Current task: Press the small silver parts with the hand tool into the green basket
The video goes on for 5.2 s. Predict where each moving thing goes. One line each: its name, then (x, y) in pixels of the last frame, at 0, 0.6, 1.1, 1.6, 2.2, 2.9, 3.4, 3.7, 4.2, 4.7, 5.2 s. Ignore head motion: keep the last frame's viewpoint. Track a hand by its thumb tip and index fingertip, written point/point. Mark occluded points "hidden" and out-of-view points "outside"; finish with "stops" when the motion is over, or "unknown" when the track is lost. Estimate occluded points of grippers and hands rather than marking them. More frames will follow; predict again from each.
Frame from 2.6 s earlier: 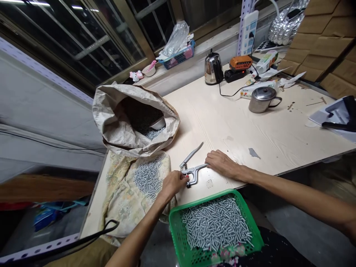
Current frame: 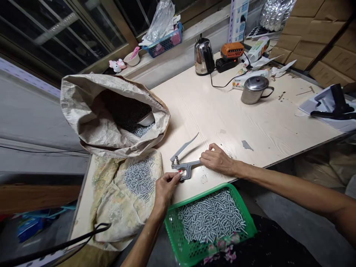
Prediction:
silver press pliers: (186, 166) (188, 168) (189, 173) (190, 174) (193, 178) (195, 180) (193, 166) (193, 158) (193, 158) (186, 162) (185, 164)
small silver part: (180, 173) (180, 175) (183, 182) (184, 185) (185, 187) (186, 189) hidden hidden hidden (180, 171) (180, 172)
left hand: (182, 173)/(181, 175) (185, 176)/(180, 184) (190, 182)/(183, 187) (189, 184)/(184, 188) (188, 186)/(185, 192) (187, 187)/(185, 193) (195, 169)/(192, 153) (198, 164)/(197, 150) (196, 156)/(195, 156) (175, 162)/(172, 169) (181, 171)/(176, 179)
right hand: (204, 157)/(205, 163) (203, 157)/(206, 163) (203, 161)/(206, 165) (199, 166)/(201, 161) (201, 150)/(201, 153) (209, 183)/(199, 162) (200, 171)/(193, 155) (199, 162)/(196, 152) (198, 154)/(200, 153) (201, 158)/(196, 147) (197, 156)/(200, 158)

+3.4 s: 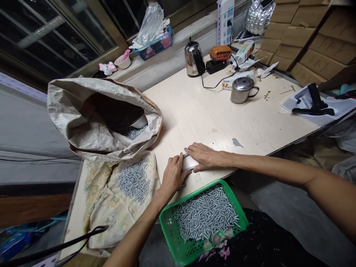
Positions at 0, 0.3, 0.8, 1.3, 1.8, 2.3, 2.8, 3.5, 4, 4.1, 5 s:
silver press pliers: (186, 166) (187, 158) (187, 158) (180, 162) (179, 164) (178, 166) (177, 166) (177, 165) (177, 166) (176, 165) (178, 168)
small silver part: hidden hidden hidden (174, 171) (174, 173) (168, 176) hidden hidden hidden hidden hidden
left hand: (189, 168)/(185, 153) (192, 164)/(190, 150) (189, 156)/(188, 156) (169, 163)/(166, 170) (175, 172)/(170, 180) (168, 175)/(170, 184) (144, 168)/(147, 168) (145, 168)/(149, 170) (169, 172)/(169, 174) (169, 174)/(169, 176) (174, 175)/(172, 182)
right hand: (194, 171)/(186, 155) (193, 161)/(189, 152) (191, 154)/(193, 153) (194, 157)/(189, 148) (191, 156)/(193, 158) (189, 158)/(192, 161) stops

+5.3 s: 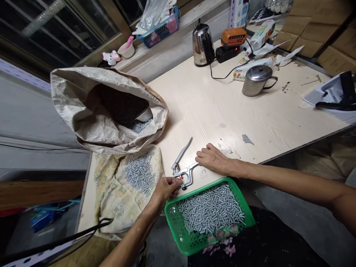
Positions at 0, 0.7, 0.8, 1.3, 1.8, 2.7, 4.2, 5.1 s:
silver press pliers: (187, 171) (190, 173) (191, 173) (191, 173) (190, 171) (184, 167) (185, 163) (185, 163)
left hand: (186, 179)/(180, 187) (191, 182)/(185, 190) (191, 182)/(184, 190) (190, 182)/(184, 189) (192, 172)/(185, 163) (174, 164)/(172, 171) (144, 162)/(147, 162) (180, 172)/(180, 175)
right hand: (201, 157)/(202, 163) (197, 147)/(195, 146) (194, 145)/(191, 143) (204, 172)/(190, 149) (203, 169)/(197, 156) (200, 163)/(195, 150) (199, 155)/(200, 157) (200, 154)/(204, 158)

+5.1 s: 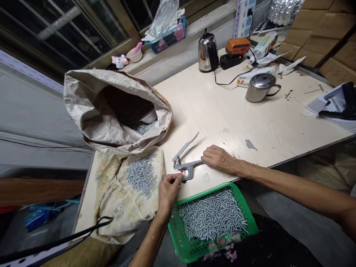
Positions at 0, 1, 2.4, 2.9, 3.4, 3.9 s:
silver press pliers: (189, 165) (195, 173) (199, 172) stops
small silver part: (182, 175) (190, 183) (186, 180) (189, 180) (192, 180) (195, 180)
left hand: (183, 174)/(183, 177) (192, 183)/(187, 189) (188, 181)/(187, 182) (213, 190)/(218, 182) (212, 190)/(215, 181) (194, 179)/(193, 182)
right hand: (204, 157)/(207, 162) (195, 145)/(195, 147) (198, 141)/(199, 145) (199, 142)/(199, 145) (196, 142)/(199, 143) (209, 164)/(214, 166)

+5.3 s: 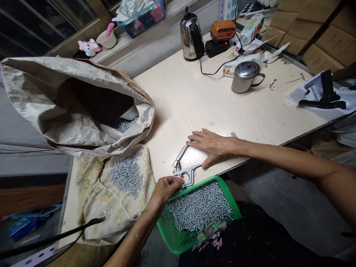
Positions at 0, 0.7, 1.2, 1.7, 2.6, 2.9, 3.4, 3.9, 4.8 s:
silver press pliers: (189, 171) (187, 158) (181, 153) (178, 161) (177, 160) (177, 160) stops
small silver part: (183, 181) hidden hidden hidden (172, 168) (171, 168) (169, 171) hidden hidden
left hand: (187, 180)/(182, 186) (192, 160)/(191, 149) (182, 153)/(177, 144) (173, 168)/(171, 172) (173, 165)/(174, 172) (173, 165)/(171, 173) (172, 168)/(170, 175) (171, 169)/(172, 173) (139, 172)/(139, 175)
right hand: (202, 169)/(187, 144) (195, 159)/(191, 150) (192, 158)/(186, 146) (185, 164)/(187, 159) (184, 157)/(188, 158) (183, 158)/(187, 157) stops

